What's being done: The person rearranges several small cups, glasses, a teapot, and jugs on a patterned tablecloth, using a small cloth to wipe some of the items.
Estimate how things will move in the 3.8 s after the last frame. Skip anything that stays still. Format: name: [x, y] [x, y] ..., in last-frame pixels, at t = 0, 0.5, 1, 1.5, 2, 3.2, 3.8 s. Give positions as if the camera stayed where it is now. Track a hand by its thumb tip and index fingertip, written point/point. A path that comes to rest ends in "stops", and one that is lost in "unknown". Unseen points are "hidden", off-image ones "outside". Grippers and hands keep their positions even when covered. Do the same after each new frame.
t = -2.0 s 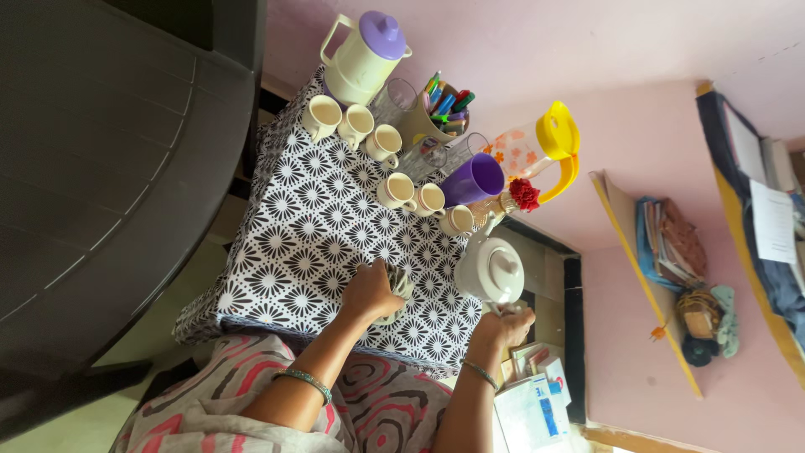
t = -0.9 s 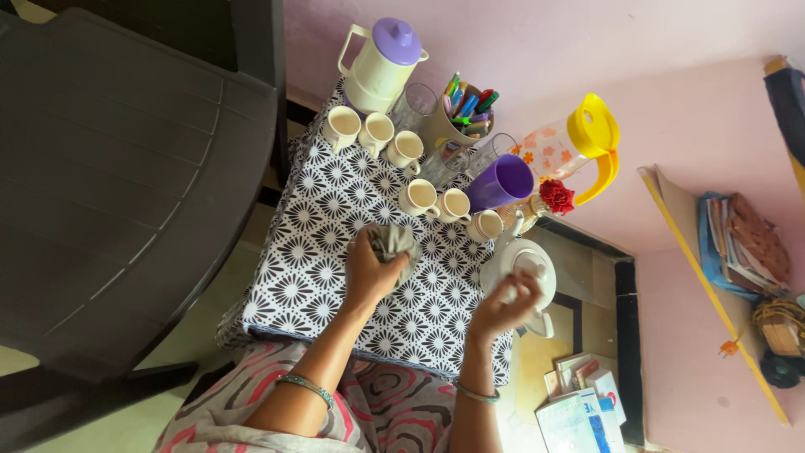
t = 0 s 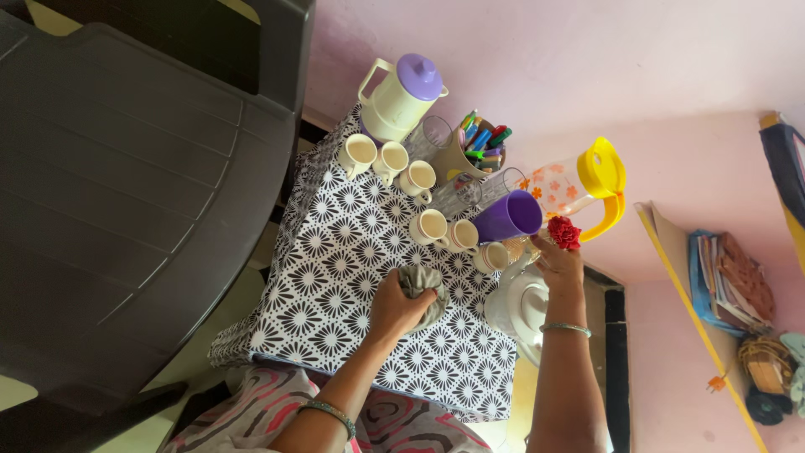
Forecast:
grey wiping cloth: [424, 289] [424, 297] [420, 304] [416, 311] [413, 296] [411, 287] [408, 284]
glass vase with red flower: [541, 243] [596, 236] [367, 194] [349, 188] stops
small cream cup: [357, 154] [357, 154] [357, 154] [357, 154] [357, 148] [456, 276] hidden
left hand: [431, 294]/[413, 282] [435, 303]/[415, 286] [423, 301]/[404, 289] [424, 321]/[406, 292] [428, 316]/[402, 292] [419, 301]/[392, 270] [414, 300]/[390, 275]
right hand: [539, 238]/[554, 228] [583, 232]/[631, 230] [367, 199]/[374, 177] [362, 210]/[369, 173] [358, 160]/[362, 152] [459, 273]/[462, 260] [400, 173]/[392, 164]

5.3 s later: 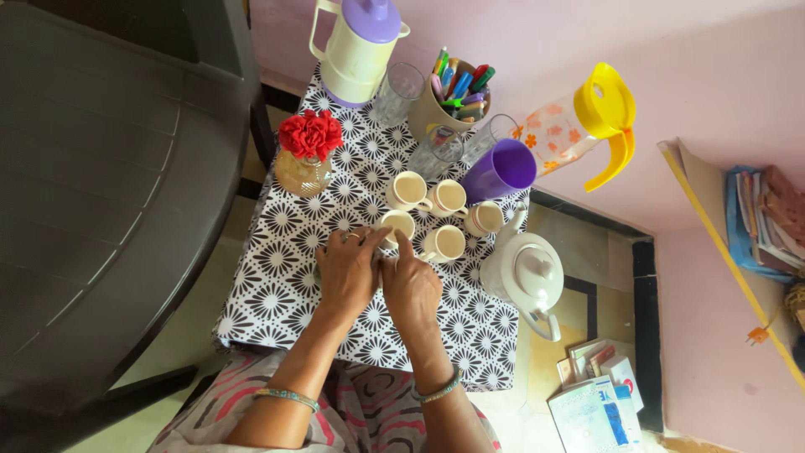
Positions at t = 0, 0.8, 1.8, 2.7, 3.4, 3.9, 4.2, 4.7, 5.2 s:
grey wiping cloth: hidden [371, 285] [279, 271] [279, 271] [335, 283] [443, 265] [455, 289] [509, 357] [359, 377]
small cream cup: [445, 243] [445, 243] [445, 243] [461, 253] stops
small cream cup: [396, 228] [392, 231] [390, 232] [366, 218] stops
small cream cup: hidden [440, 279] [403, 280] [403, 280] [403, 280] [406, 277] [408, 276] [410, 271] [403, 267]
left hand: [373, 259]/[386, 229] [372, 262]/[336, 199] [373, 245]/[370, 245] [364, 243]/[336, 212] [346, 269]/[315, 237] [409, 244]/[422, 226] [430, 271]/[424, 241] [410, 268]/[416, 250] [404, 264]/[411, 247]
right hand: [386, 258]/[397, 239] [420, 283]/[451, 267] [412, 276]/[435, 247] [452, 260]/[458, 260] [382, 276]/[408, 248] [426, 269]/[439, 240] [439, 296]/[452, 269] [498, 345]/[516, 333] [375, 384]/[375, 344]

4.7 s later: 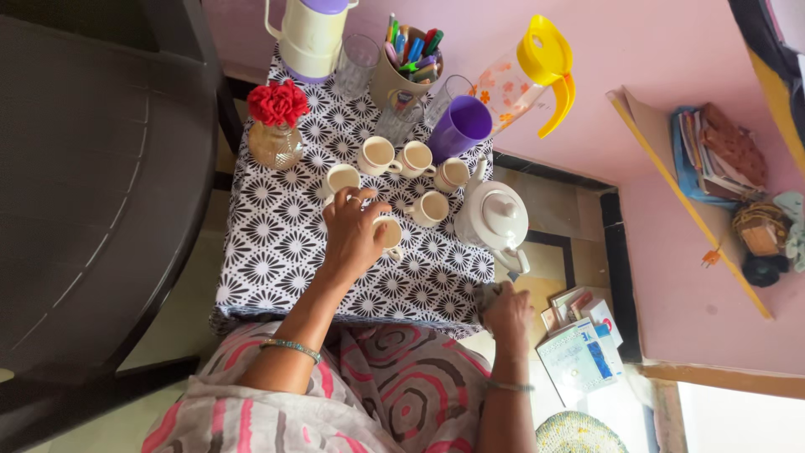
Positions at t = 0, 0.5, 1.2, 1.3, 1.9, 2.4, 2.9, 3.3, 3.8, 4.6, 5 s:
grey wiping cloth: [488, 299] [349, 328] [428, 261] [410, 274] [312, 95] [241, 93] [267, 315] [397, 275] [407, 271] [390, 313] [347, 248]
glass vase with red flower: [275, 130] [275, 130] [275, 130] [275, 130] [270, 147] [187, 123] [251, 132] [291, 120] [287, 89] [282, 82] [282, 82]
small cream cup: [386, 234] [379, 231] [386, 233] [385, 232] [373, 244] stops
left hand: [384, 228]/[386, 210] [377, 225]/[381, 207] [401, 232]/[403, 218] [395, 222]/[399, 211] [282, 152]/[248, 128] [202, 110]/[139, 84] [264, 129]/[236, 104] [303, 124]/[283, 97] [307, 97]/[278, 70] [352, 235]/[325, 163] [361, 247]/[347, 212]
right hand: [479, 294]/[494, 280] [367, 337]/[362, 302] [427, 269]/[439, 252] [407, 290]/[423, 269] [339, 129]/[356, 94] [267, 102]/[261, 70] [295, 331]/[277, 300] [417, 284]/[421, 261] [407, 266]/[420, 257] [382, 297]/[380, 281] [357, 255]/[344, 240]

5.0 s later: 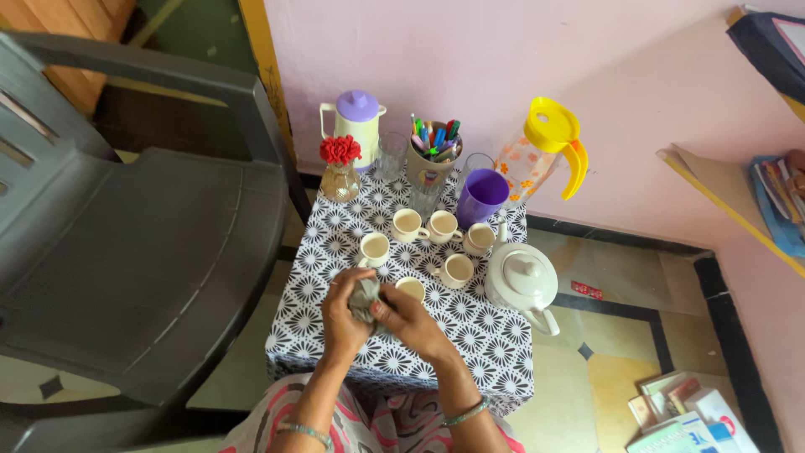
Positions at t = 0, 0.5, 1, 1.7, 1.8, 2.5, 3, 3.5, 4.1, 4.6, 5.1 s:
grey wiping cloth: [365, 299] [324, 265] [308, 265] [310, 268] [310, 269] [303, 265] [305, 265] [306, 295] [286, 301] [300, 302] [300, 302]
purple plastic tumbler: [481, 198] [478, 201] [513, 197] [509, 215] [527, 216] stops
clear drinking glass: [425, 195] [425, 195] [425, 195] [425, 195] [425, 195] [375, 189] stops
small cream cup: [410, 292] [410, 292] [410, 292] [410, 292] [410, 292] [410, 292] [410, 292] [409, 300] [438, 305] [446, 317] [410, 304]
left hand: [386, 302]/[372, 273] [346, 265]/[325, 249] [338, 264]/[313, 247] [338, 266]/[314, 251] [338, 267]/[314, 251] [336, 264]/[312, 248] [329, 269]/[310, 252] [335, 301]/[306, 266] [327, 305]/[324, 286] [380, 279]/[369, 245] [370, 255]/[364, 248]
right hand: [377, 307]/[371, 295] [463, 218]/[480, 196] [497, 204]/[518, 202] [492, 200]/[502, 185] [445, 205]/[457, 186] [367, 196]/[374, 194] [431, 258]/[433, 244] [389, 312]/[406, 275] [425, 309]/[436, 284] [428, 335]/[449, 295] [402, 313]/[412, 280]

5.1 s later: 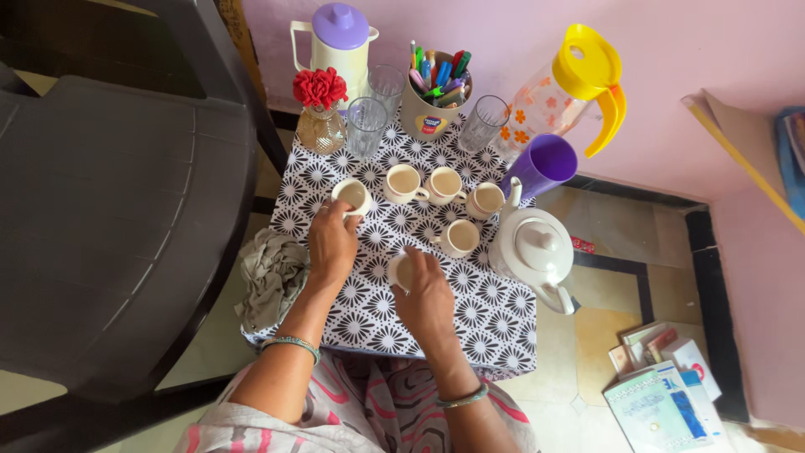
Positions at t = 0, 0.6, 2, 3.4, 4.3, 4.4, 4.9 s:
small cream cup: [351, 198] [338, 171] stops
small cream cup: [404, 271] [377, 246] [377, 238] [316, 203] [305, 187] stops
small cream cup: [402, 184] [402, 184] [402, 184] [402, 184] [402, 184] [399, 185] [389, 196]
left hand: [357, 216]/[349, 208] [346, 188]/[341, 178] [325, 181]/[327, 165] [319, 221]/[318, 186] [371, 197]/[375, 157] [393, 205]/[395, 172] [395, 207]/[386, 196]
right hand: [396, 284]/[408, 247] [367, 262]/[379, 221] [366, 256]/[390, 220] [376, 256]/[391, 225] [375, 256]/[379, 236] [382, 254]/[385, 234] [389, 255]/[389, 234]

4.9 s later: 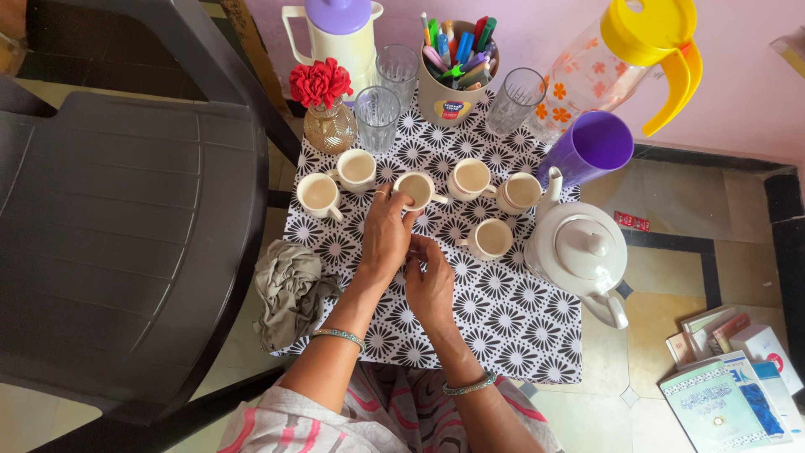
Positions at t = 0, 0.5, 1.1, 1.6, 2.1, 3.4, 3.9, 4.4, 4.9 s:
small cream cup: [491, 239] [491, 239] [487, 235] [460, 232] [359, 222] [368, 209] [368, 207] [361, 207] [350, 209]
small cream cup: [414, 191] [403, 170] [399, 157] stops
small cream cup: [470, 179] [470, 179] [470, 179] [470, 179] [470, 179] [423, 189] [408, 188] stops
small cream cup: [519, 194] [519, 194] [519, 194] [519, 194] [519, 194] [519, 194] [519, 194] [522, 187] [441, 133]
left hand: [418, 207]/[408, 197] [414, 185]/[409, 179] [423, 176]/[417, 159] [442, 255]/[458, 233] [374, 244]/[365, 229] [394, 232]/[371, 197] [395, 230]/[387, 199] [393, 227]/[384, 200] [391, 227]/[388, 205]
right hand: [414, 262]/[412, 238] [407, 261]/[408, 241] [446, 241]/[454, 230] [458, 254]/[455, 241] [422, 257]/[429, 232] [424, 205]/[424, 202] [402, 206]/[402, 191] [504, 200]/[515, 193] [433, 147]/[440, 148]

